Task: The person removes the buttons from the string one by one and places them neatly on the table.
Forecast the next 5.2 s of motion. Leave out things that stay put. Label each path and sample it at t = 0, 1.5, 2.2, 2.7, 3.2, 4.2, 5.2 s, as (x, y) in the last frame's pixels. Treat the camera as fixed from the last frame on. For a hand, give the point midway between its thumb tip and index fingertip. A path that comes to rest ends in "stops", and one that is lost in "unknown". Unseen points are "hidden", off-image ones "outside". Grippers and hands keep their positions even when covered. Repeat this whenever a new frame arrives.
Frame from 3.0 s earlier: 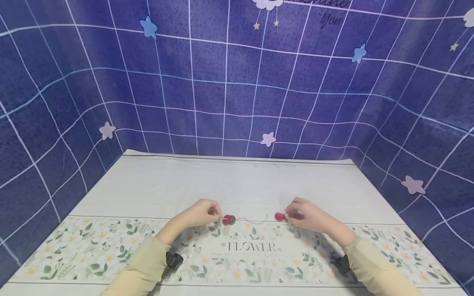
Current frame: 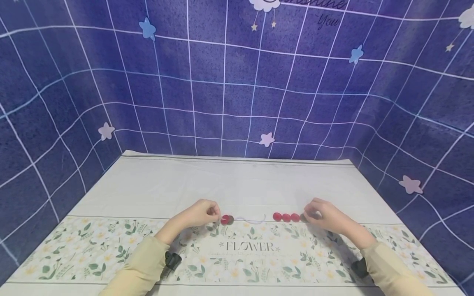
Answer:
pink button: (313, 213) (320, 214) (322, 215) (322, 216) (322, 216) (321, 216) hidden
right hand: (300, 216) (308, 216) (311, 216) (313, 217) (314, 218) (313, 217) (308, 214)

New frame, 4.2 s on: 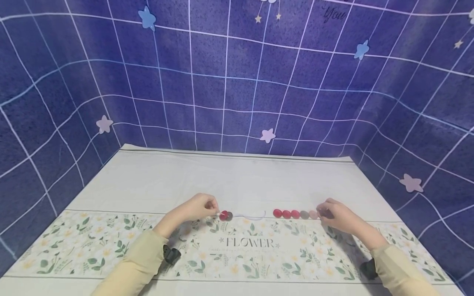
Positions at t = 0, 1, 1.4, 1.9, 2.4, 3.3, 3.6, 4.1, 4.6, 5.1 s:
right hand: (313, 215) (308, 212) (302, 212) (294, 211) (286, 211) (269, 209) (265, 208) (258, 208) (250, 208) (241, 209)

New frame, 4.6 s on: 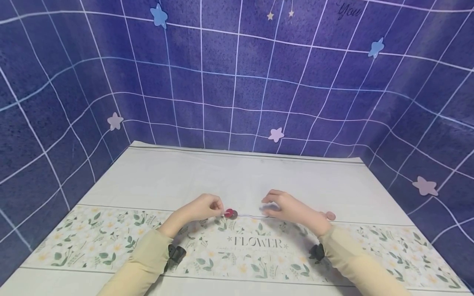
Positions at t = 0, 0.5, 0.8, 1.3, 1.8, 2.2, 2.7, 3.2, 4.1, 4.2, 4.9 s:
dark brown button: (234, 214) (234, 214) (234, 214) (234, 214) (234, 214) (234, 214) (234, 213) (235, 213) (236, 213) (237, 212) (243, 212)
thin pale string: (248, 216) (247, 216) (244, 216) (241, 215) (225, 214) (224, 214) (224, 214) (224, 214) (224, 215) (224, 215) (235, 215)
right hand: (258, 208) (250, 208) (245, 209) (239, 211) (233, 211) (228, 215) (227, 214) (226, 218) (228, 216) (230, 216) (235, 215)

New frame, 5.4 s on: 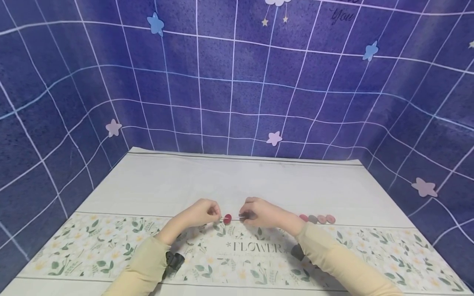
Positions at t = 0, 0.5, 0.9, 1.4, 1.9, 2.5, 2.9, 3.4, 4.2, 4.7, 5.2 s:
dark brown button: (245, 215) (248, 215) (251, 216) (253, 215) (258, 215) (263, 215) (265, 215) (267, 215) (271, 215) (274, 215) (278, 214)
thin pale string: (236, 220) (237, 220) (238, 220) (239, 220) (241, 219) (242, 220) (243, 220) (244, 220) (245, 217) stops
right hand: (237, 219) (241, 218) (243, 219) (246, 219) (250, 218) (255, 218) (257, 218) (260, 218) (263, 218) (266, 218) (269, 217)

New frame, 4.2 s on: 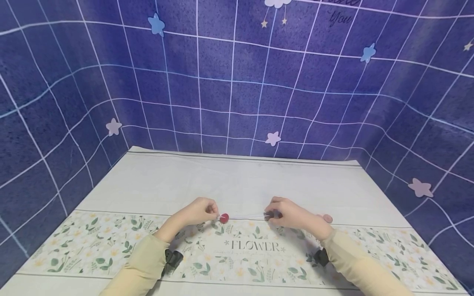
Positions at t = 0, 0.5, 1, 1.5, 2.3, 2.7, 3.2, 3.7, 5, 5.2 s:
right hand: (261, 217) (264, 217) (267, 216) (269, 216) (267, 218) (266, 219) (266, 218) (266, 218) (255, 212) (252, 212)

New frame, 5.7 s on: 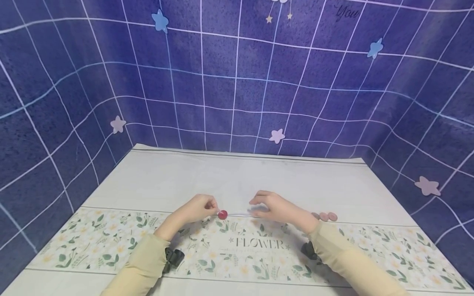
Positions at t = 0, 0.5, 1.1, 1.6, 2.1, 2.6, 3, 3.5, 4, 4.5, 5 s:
thin pale string: (240, 215) (237, 214) (233, 215) (230, 215) (218, 213) (217, 214) (217, 214) (217, 214) (218, 214) stops
right hand: (246, 209) (240, 209) (233, 212) (228, 213) (221, 214) (217, 215) (216, 216) (214, 218) (215, 220) (216, 217) (222, 215)

